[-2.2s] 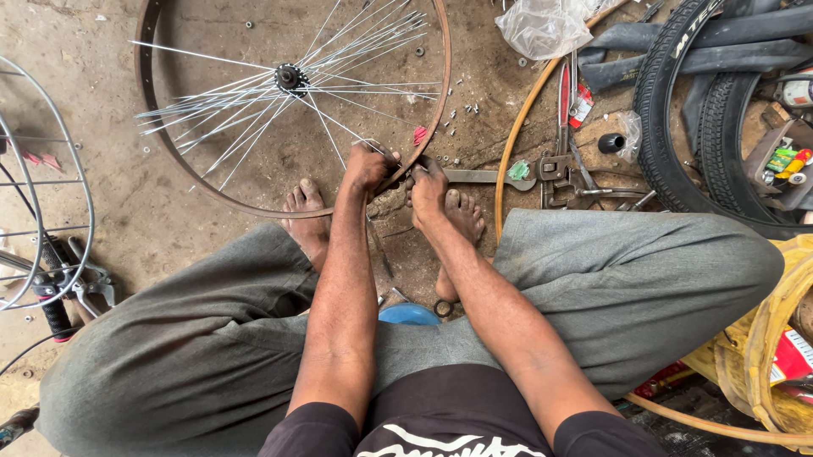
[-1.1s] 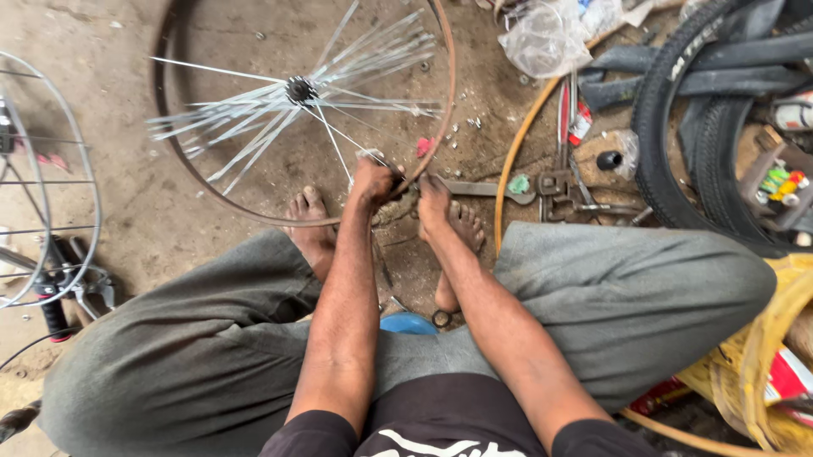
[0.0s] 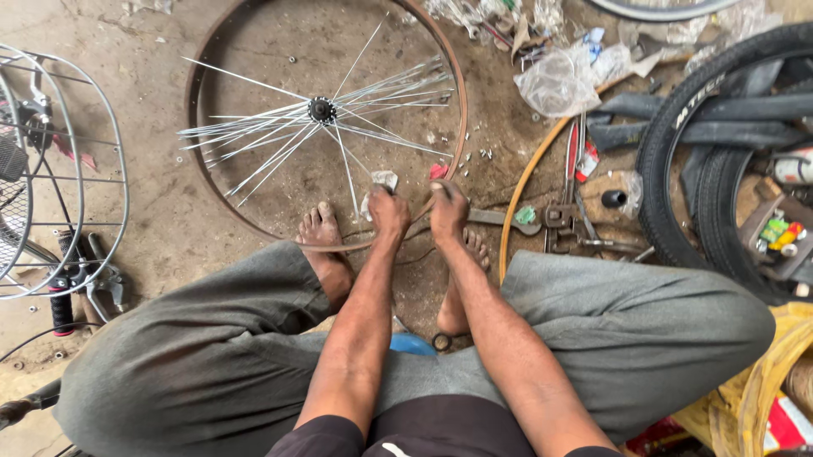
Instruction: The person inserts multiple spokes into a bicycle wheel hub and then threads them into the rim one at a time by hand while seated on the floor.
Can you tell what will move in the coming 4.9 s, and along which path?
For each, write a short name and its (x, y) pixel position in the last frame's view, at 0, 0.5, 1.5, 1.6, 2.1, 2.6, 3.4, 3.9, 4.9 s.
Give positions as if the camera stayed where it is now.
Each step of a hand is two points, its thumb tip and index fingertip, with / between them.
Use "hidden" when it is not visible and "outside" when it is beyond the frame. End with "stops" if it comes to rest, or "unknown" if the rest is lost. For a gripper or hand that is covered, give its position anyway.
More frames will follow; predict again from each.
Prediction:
rusty bicycle wheel rim with hub and loose spokes: (323, 110) (310, 119) (310, 119) (310, 119) (310, 119) (300, 107) (294, 109) (306, 113) (306, 112)
left hand: (394, 198)/(390, 200) (364, 167)/(353, 171) (347, 159)/(353, 154) (350, 159)/(355, 153) (386, 161)/(389, 155) (401, 191)/(402, 193) (399, 198)/(401, 205) (398, 193)/(397, 193) (398, 193)/(401, 188)
right hand: (434, 185)/(433, 182) (389, 180)/(391, 170) (352, 90)/(354, 94) (367, 96)/(370, 101) (416, 174)/(408, 167) (458, 185)/(451, 183) (442, 191)/(440, 189) (424, 189)/(424, 182) (424, 189)/(424, 184)

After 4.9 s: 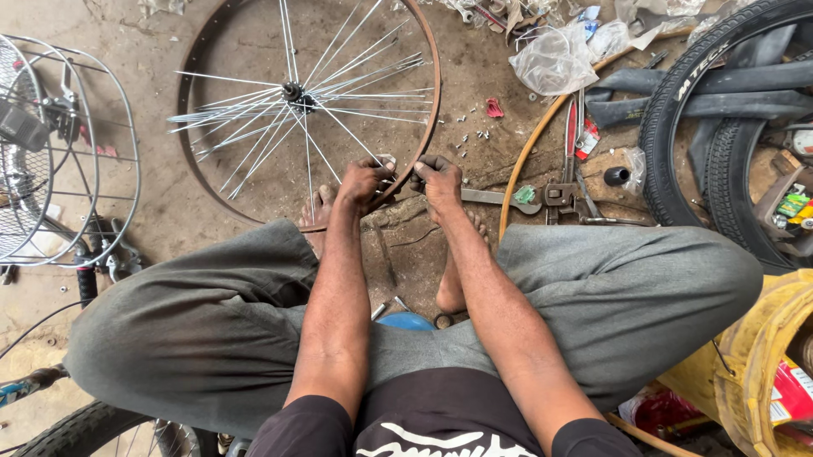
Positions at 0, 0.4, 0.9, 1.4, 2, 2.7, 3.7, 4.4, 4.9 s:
rusty bicycle wheel rim with hub and loose spokes: (296, 93) (300, 93) (301, 95) (299, 93) (302, 93) (301, 90) (297, 100) (292, 112) (301, 114)
left hand: (388, 170)/(392, 167) (388, 175)/(391, 179) (391, 171)/(388, 168) (392, 170)/(388, 166) (394, 170)/(393, 169) (398, 170)/(390, 170) (379, 187)/(374, 181) (400, 171)/(403, 171) (404, 170)/(402, 166)
right hand: (415, 167)/(416, 163) (411, 172)/(412, 166) (405, 188)/(405, 182) (406, 185)/(406, 179) (421, 178)/(414, 177) (414, 186)/(407, 184) (410, 178)/(405, 190) (399, 197)/(399, 201) (409, 191)/(409, 197)

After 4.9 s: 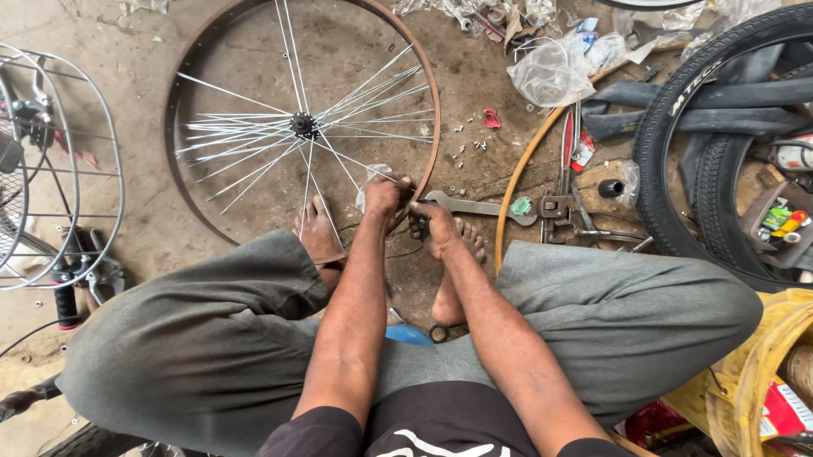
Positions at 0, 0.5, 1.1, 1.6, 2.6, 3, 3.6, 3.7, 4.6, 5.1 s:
rusty bicycle wheel rim with hub and loose spokes: (302, 124) (299, 117) (301, 119) (298, 125) (315, 128) (327, 118) (320, 97) stops
left hand: (405, 181)/(403, 177) (401, 179)/(395, 176) (402, 181)/(397, 177) (401, 185)/(397, 188) (391, 177)/(392, 183) (413, 209)/(407, 213) (391, 182)/(390, 189) (391, 178)/(390, 185) (394, 174)/(391, 182) (394, 173)/(387, 176)
right hand: (412, 203)/(411, 209) (416, 201)/(414, 208) (412, 202)/(412, 209) (415, 205)/(414, 212) (439, 167)/(436, 166) (444, 178)/(442, 178) (410, 194)/(410, 190) (414, 195)/(414, 190) (413, 201)/(414, 196) (416, 202)/(413, 196)

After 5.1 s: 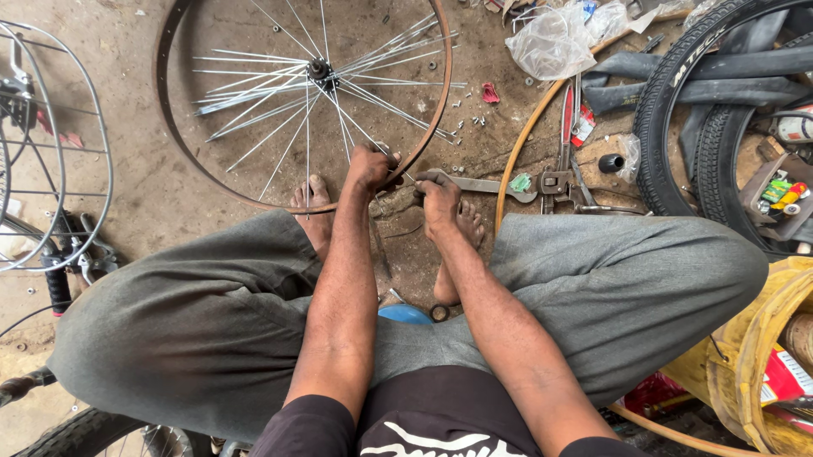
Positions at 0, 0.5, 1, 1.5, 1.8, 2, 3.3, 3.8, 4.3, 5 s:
rusty bicycle wheel rim with hub and loose spokes: (319, 71) (318, 72) (317, 73) (317, 71) (317, 76) (321, 75) (335, 95) (326, 95) (307, 98) (300, 115)
left hand: (397, 153)/(389, 157) (398, 154)/(390, 159) (398, 154)/(391, 157) (399, 156)/(392, 158) (400, 158)/(392, 162) (404, 154)/(394, 166) (416, 173)/(410, 178) (408, 175)/(405, 179) (375, 177)/(369, 180) (346, 136)/(348, 142)
right hand: (419, 183)/(416, 177) (413, 179)/(415, 170) (423, 171)/(413, 171) (419, 178)/(420, 168) (425, 169)/(418, 171) (422, 174)/(417, 173) (427, 179)/(430, 171) (421, 188)/(429, 179) (452, 161)/(450, 170) (366, 146)/(371, 142)

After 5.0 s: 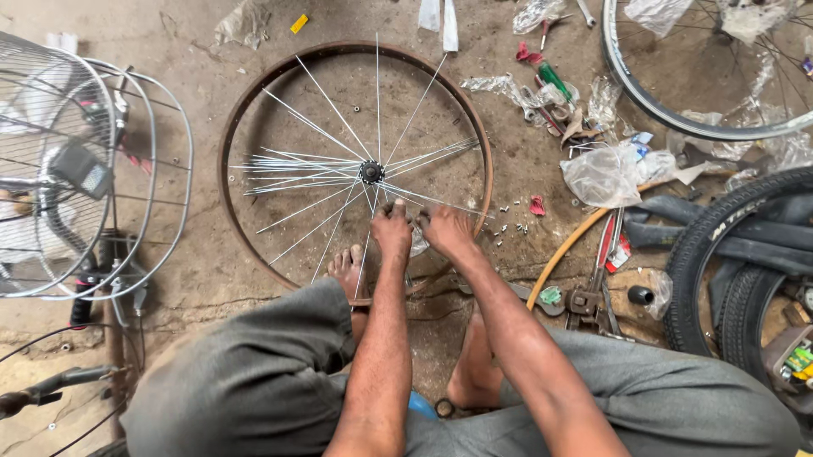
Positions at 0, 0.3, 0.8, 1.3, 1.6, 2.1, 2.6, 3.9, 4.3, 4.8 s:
rusty bicycle wheel rim with hub and loose spokes: (368, 171) (368, 171) (368, 171) (368, 171) (368, 171) (368, 171) (352, 157) (368, 179) stops
left hand: (400, 199)/(399, 203) (388, 194)/(401, 201) (392, 198)/(396, 194) (386, 191)/(389, 192) (389, 196)/(389, 197) (395, 182)/(402, 198) (422, 224)/(422, 227) (438, 258)/(438, 258) (429, 254)/(426, 253) (435, 258)/(431, 255)
right hand: (419, 216)/(423, 212) (438, 210)/(442, 218) (418, 204)/(412, 202) (376, 159)/(372, 167) (372, 153)/(376, 161) (472, 186)/(466, 189) (488, 270)/(487, 261) (459, 263)/(460, 261) (443, 272)/(446, 265) (442, 276)/(443, 269)

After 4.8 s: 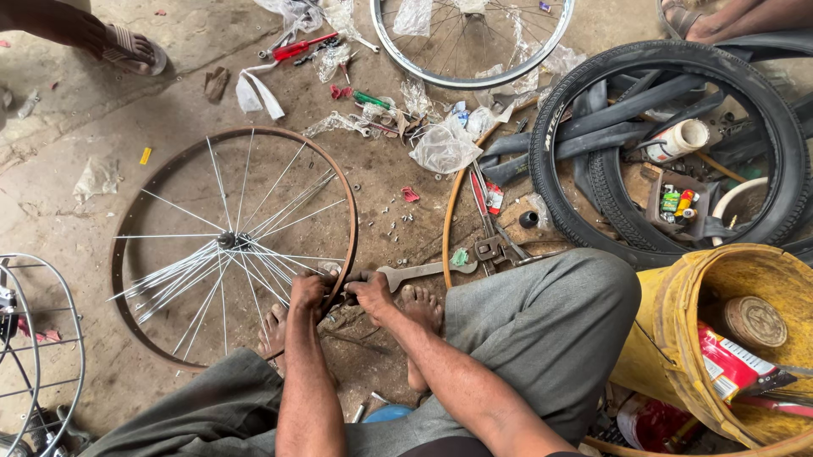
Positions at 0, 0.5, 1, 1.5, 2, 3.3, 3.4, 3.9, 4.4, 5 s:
rusty bicycle wheel rim with hub and loose spokes: (229, 241) (231, 238) (220, 234) (218, 230) (219, 232) (204, 245) (204, 247) (204, 242) stops
left hand: (331, 276)/(330, 276) (336, 278)/(335, 279) (326, 271)/(333, 272) (331, 269)/(331, 270) (333, 270)/(334, 276) (297, 288)/(293, 294) (290, 294)/(282, 300) (311, 286)/(309, 295) (312, 292)/(306, 296) (313, 271)/(308, 269)
right hand: (346, 288)/(346, 282) (353, 278)/(361, 263) (347, 275)/(345, 265) (351, 276)/(354, 264) (355, 273)/(350, 275) (369, 264)/(364, 259) (365, 262)/(364, 257) (354, 268)/(356, 266) (340, 265)/(342, 263) (335, 269)/(338, 268)

